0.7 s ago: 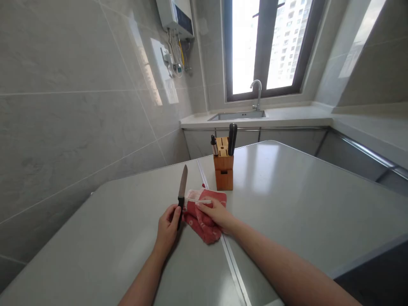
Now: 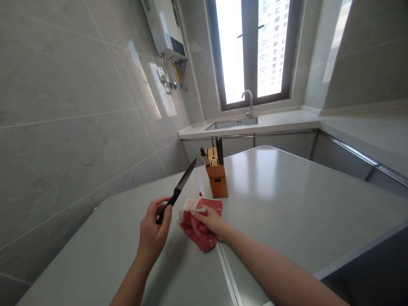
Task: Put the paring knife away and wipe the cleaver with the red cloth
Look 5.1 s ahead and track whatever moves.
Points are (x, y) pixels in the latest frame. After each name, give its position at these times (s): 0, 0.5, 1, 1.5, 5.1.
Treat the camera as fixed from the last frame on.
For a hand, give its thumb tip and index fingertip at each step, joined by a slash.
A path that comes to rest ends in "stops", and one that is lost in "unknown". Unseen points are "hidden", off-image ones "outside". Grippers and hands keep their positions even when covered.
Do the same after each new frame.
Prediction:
black-handled paring knife: (178, 190) (181, 150) (202, 139) (208, 137) hidden
black-handled cleaver: (220, 152) (220, 152) (220, 152) (220, 152) (217, 139)
left hand: (171, 209)/(169, 200) (183, 150)/(182, 148) (205, 139)/(204, 140) (213, 135)/(208, 135) (223, 129)/(217, 133)

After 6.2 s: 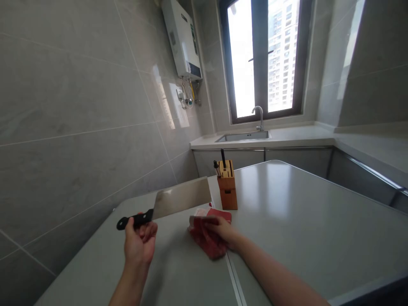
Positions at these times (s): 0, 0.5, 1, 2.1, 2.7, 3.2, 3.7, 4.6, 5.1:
black-handled cleaver: (173, 201) (185, 210) (189, 209) (197, 218) (205, 215) (211, 213) (205, 206) (211, 213) (210, 211)
red cloth: (210, 232) (206, 229) (206, 231) (209, 235) (208, 244) stops
left hand: (136, 216)/(142, 216) (157, 224)/(162, 223) (168, 224)/(170, 223) (165, 244)/(177, 234) (186, 255)/(186, 255) (193, 252)/(194, 253) (191, 247)/(189, 249) (193, 250)/(193, 253) (193, 249)/(196, 248)
right hand: (205, 225)/(204, 221) (215, 207)/(214, 210) (212, 210)/(213, 209) (210, 213)/(213, 216) (198, 231)/(201, 235) unknown

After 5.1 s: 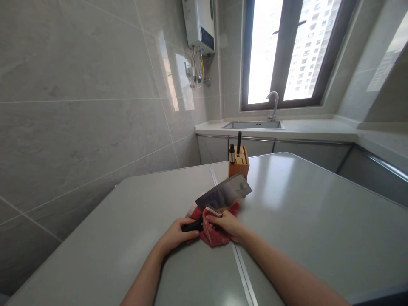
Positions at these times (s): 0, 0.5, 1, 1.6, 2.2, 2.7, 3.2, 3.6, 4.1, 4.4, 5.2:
red cloth: (215, 227) (214, 224) (214, 224) (215, 224) (215, 223) (219, 217) (224, 214) (224, 214) (221, 218) (216, 221) (215, 224)
left hand: (201, 233)/(202, 231) (200, 230)/(200, 231) (197, 226)/(201, 223) (197, 225)/(200, 225) (196, 223)/(199, 223) (195, 222)/(199, 221) (195, 223)/(199, 221) (196, 226)/(199, 222) (196, 229)/(197, 227) (197, 233)/(198, 233) (199, 233)/(199, 234)
right hand: (207, 217)/(208, 220) (210, 212)/(208, 211) (212, 208)/(210, 207) (211, 209)/(209, 210) (212, 208)/(210, 209) (220, 198)/(220, 199) (230, 191)/(230, 193) (230, 191)/(228, 193) (220, 197)/(218, 198) (214, 205)/(213, 206) (212, 207)/(211, 207)

